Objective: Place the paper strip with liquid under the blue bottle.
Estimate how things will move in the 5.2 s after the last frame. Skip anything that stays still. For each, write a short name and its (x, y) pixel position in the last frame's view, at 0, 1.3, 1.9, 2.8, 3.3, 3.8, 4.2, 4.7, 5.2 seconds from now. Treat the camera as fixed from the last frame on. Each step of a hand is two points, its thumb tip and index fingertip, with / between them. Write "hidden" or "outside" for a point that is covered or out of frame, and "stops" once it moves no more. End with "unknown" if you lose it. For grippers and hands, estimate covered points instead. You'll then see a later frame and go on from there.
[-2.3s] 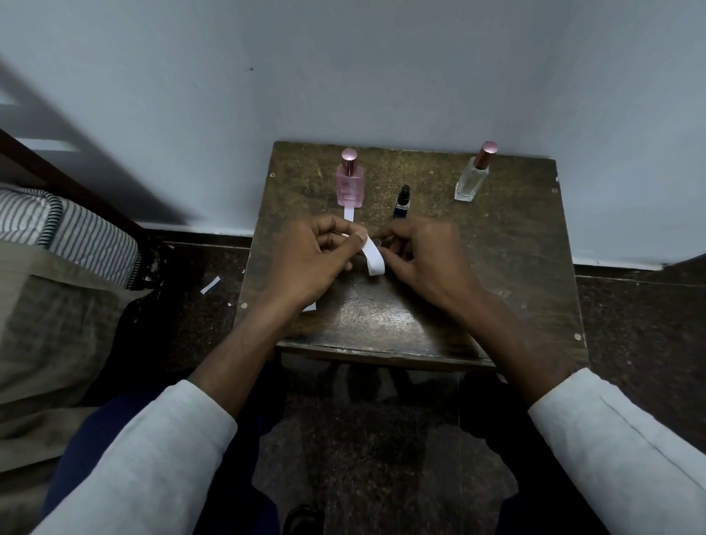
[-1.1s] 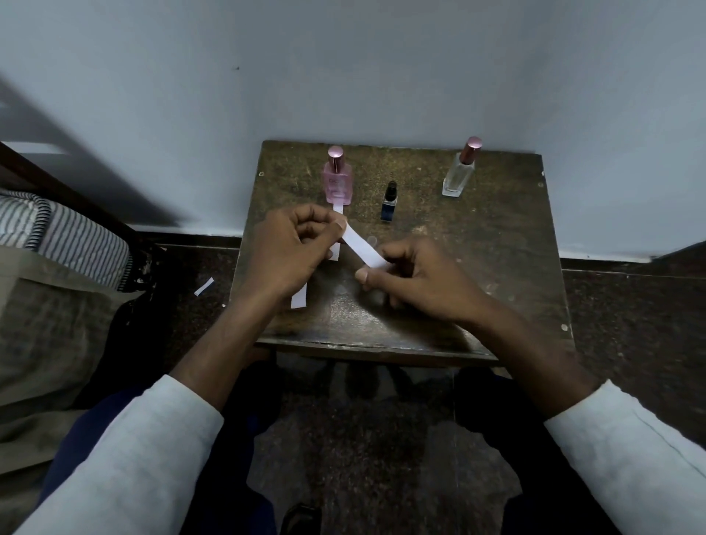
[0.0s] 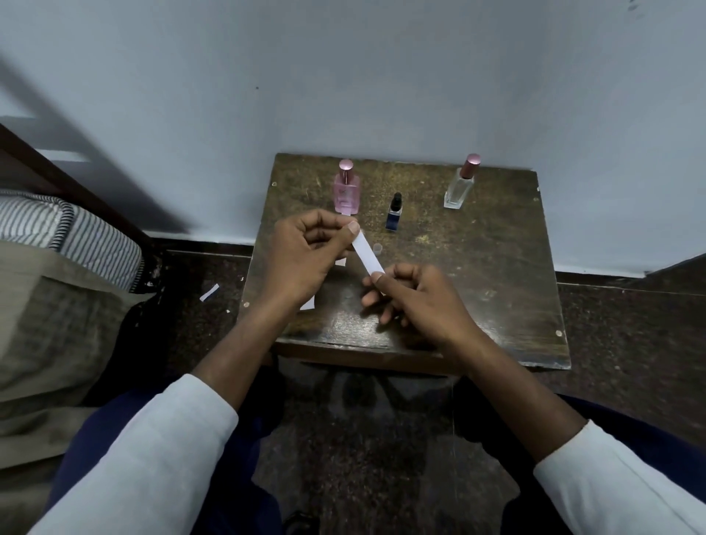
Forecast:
white paper strip: (366, 253) (368, 258) (379, 285) (387, 285) (402, 262) (406, 291) (394, 299) (397, 297) (382, 301)
left hand: (353, 229)/(351, 230) (361, 215)/(366, 224) (370, 257)/(372, 253) (360, 258)/(361, 255) (390, 250)/(385, 250) (388, 268)/(389, 266) (376, 271)/(374, 266) (373, 267)/(370, 262) (370, 271)/(364, 271)
right hand: (378, 274)/(370, 286) (426, 227)/(399, 260) (397, 261)/(395, 285) (408, 291)/(412, 305) (404, 289)/(409, 294) (408, 297)/(412, 300) (405, 290)/(409, 296) (405, 290)/(406, 296) (406, 282)/(408, 294)

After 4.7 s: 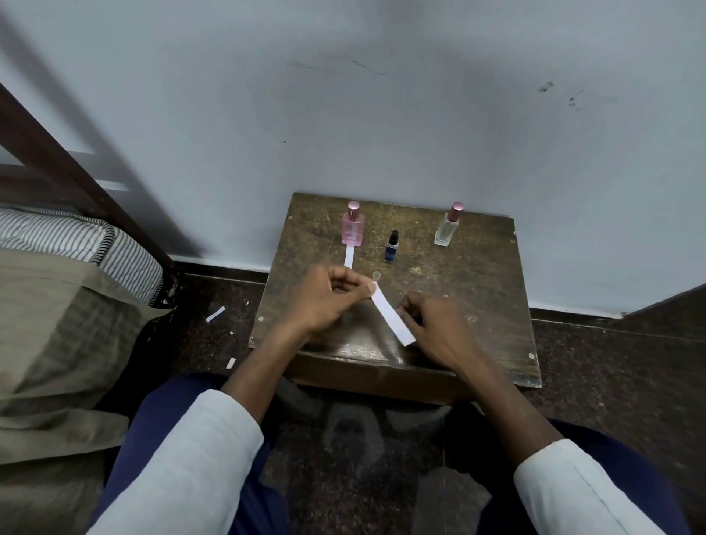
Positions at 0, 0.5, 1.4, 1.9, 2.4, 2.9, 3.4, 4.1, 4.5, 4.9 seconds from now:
white paper strip: (392, 315) (379, 319) (367, 280) (367, 286) (368, 291) (378, 288) stops
small clear cap: (376, 276) (376, 276) (376, 276) (376, 276) (392, 262) (409, 248) (406, 225) (394, 231) stops
left hand: (373, 289)/(370, 286) (370, 293)/(365, 293) (345, 254)/(344, 254) (357, 267)/(355, 265) (361, 270)/(361, 266) (376, 266)/(377, 265) (379, 255)/(375, 237) (390, 247)/(392, 232) (389, 248)/(393, 233) (371, 253)/(372, 247)
right hand: (399, 312)/(400, 318) (400, 305)/(401, 315) (382, 310)/(384, 316) (397, 295)/(396, 290) (374, 280)/(369, 269) (408, 250)/(416, 249) (406, 228)/(408, 217) (396, 234)/(397, 223) (396, 238)/(399, 224) (398, 240)/(405, 219)

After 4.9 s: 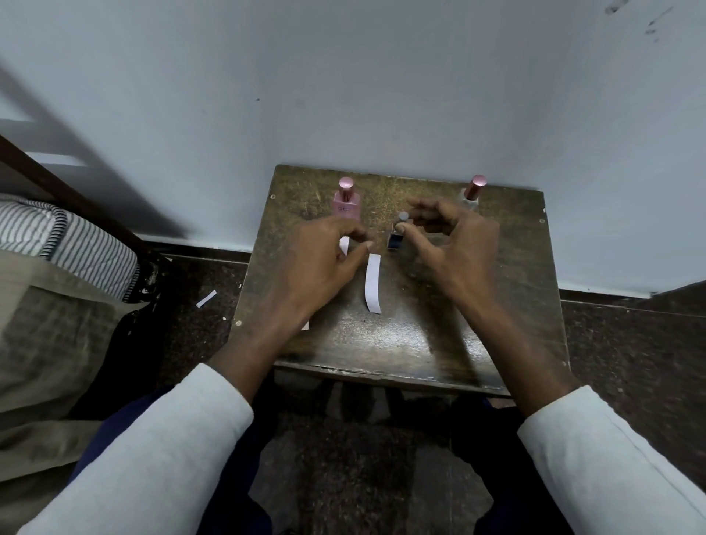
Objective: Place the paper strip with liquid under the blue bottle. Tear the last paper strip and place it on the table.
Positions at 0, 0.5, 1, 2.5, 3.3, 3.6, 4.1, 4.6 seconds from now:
white paper strip: (373, 283) (375, 286) (398, 259) (397, 258) (396, 265) stops
small blue bottle: (397, 235) (403, 229) (406, 211) (403, 216) stops
small clear cap: (404, 216) (409, 213) (419, 190) (407, 200) stops
white paper strip: (306, 325) (306, 325) (306, 325) (306, 325) (306, 325) (306, 325) (294, 315) (315, 308)
left hand: (369, 242)/(371, 234) (368, 264)/(377, 254) (393, 249)/(395, 224) (396, 255)/(395, 226) (355, 259)/(356, 256) (299, 262)/(300, 250) (309, 279)/(301, 259) (330, 289)/(315, 261)
right hand: (402, 226)/(412, 199) (402, 235)/(404, 217) (410, 217)/(411, 202) (406, 223)/(406, 207) (422, 249)/(421, 247) (402, 283)/(399, 279) (345, 315)/(343, 310) (338, 307)/(338, 301)

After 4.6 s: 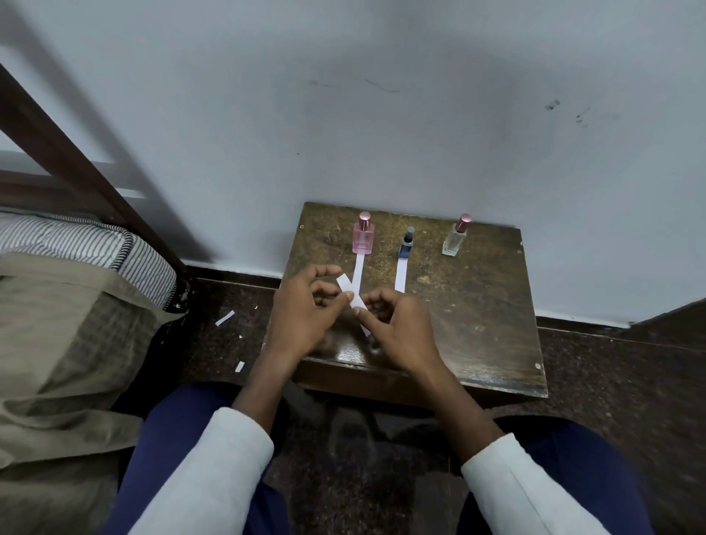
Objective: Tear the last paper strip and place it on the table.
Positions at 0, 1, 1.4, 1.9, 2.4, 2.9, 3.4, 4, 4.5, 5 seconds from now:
white paper strip: (352, 295) (362, 297) (373, 299) (364, 311) (360, 313) (360, 314) (340, 309) (331, 325) (328, 344) (328, 344)
white paper strip with printed back: hidden (382, 304) (398, 282) (393, 259) (395, 268) (443, 263) (408, 297) (390, 313) (388, 308) (392, 325)
left hand: (351, 296)/(341, 274) (365, 280)/(365, 268) (370, 286)/(371, 269) (376, 287)/(380, 279) (378, 292)/(368, 265) (374, 296)/(365, 267) (340, 280)/(339, 277) (338, 291)/(338, 287) (372, 287)/(371, 278) (381, 290)/(381, 298)
right hand: (357, 310)/(357, 305) (378, 296)/(377, 291) (397, 292)/(388, 272) (379, 297)/(388, 273) (378, 290)/(383, 294) (424, 262)/(425, 260) (393, 281)/(394, 277) (386, 296)/(381, 286) (384, 289)/(381, 284) (385, 304)/(394, 291)

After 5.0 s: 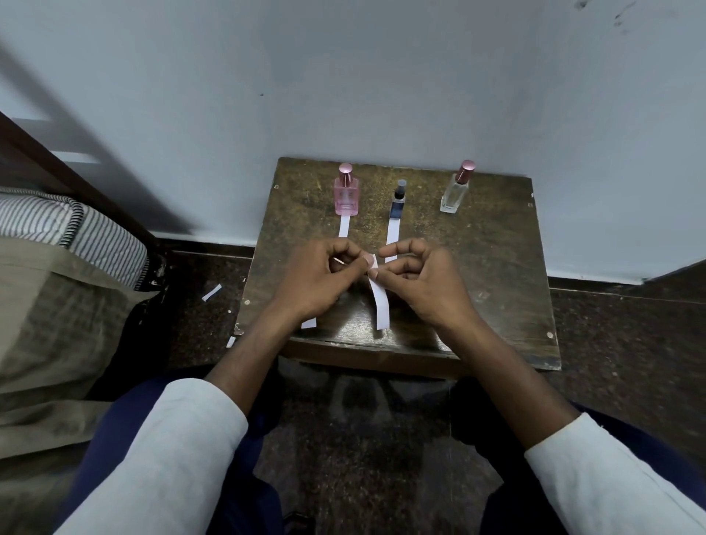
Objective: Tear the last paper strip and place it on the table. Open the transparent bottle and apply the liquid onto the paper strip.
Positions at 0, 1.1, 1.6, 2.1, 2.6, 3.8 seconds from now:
transparent glass bottle: (453, 194) (453, 194) (453, 194) (453, 194) (453, 194) (438, 241)
pink metallic cap: (464, 172) (464, 172) (464, 172) (464, 172) (464, 172) (439, 211)
left hand: (368, 257)/(368, 266) (379, 261)/(381, 265) (374, 271)/(373, 268) (372, 275)/(370, 263) (375, 269)/(372, 262) (422, 223)/(417, 202)
right hand: (372, 273)/(383, 257) (384, 276)/(385, 282) (381, 289)/(389, 287) (380, 290)/(390, 291) (441, 232)/(446, 226) (430, 240)/(430, 221)

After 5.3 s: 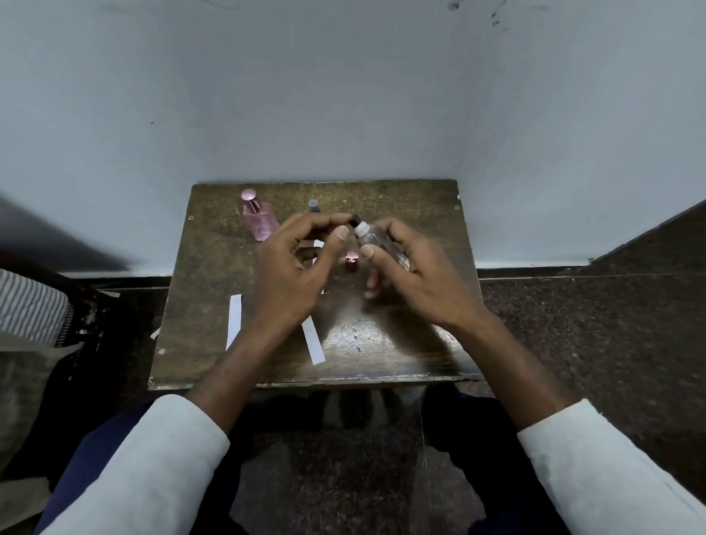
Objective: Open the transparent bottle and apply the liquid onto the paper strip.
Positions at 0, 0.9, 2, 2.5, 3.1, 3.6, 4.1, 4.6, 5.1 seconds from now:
white paper strip with printed back: (312, 339) (312, 339) (312, 339) (312, 339) (312, 339) (304, 333) (306, 334) (319, 320) (296, 286)
transparent glass bottle: (383, 245) (350, 253) (330, 268) (328, 269) (330, 266) (352, 284) (375, 303) (344, 312) (332, 297)
left hand: (340, 227)/(345, 217) (308, 236)/(310, 235) (288, 241)/(292, 225) (292, 242)/(295, 229) (271, 231)/(275, 231) (293, 294)/(291, 288) (305, 307)/(295, 298) (300, 289)/(295, 284) (279, 260)/(280, 261)
right hand: (370, 248)/(366, 247) (335, 259)/(343, 239) (318, 242)/(299, 270) (316, 243)/(300, 244) (317, 243)/(294, 223) (342, 259)/(331, 235) (377, 268)/(363, 246) (329, 295)/(327, 267) (318, 294)/(314, 268)

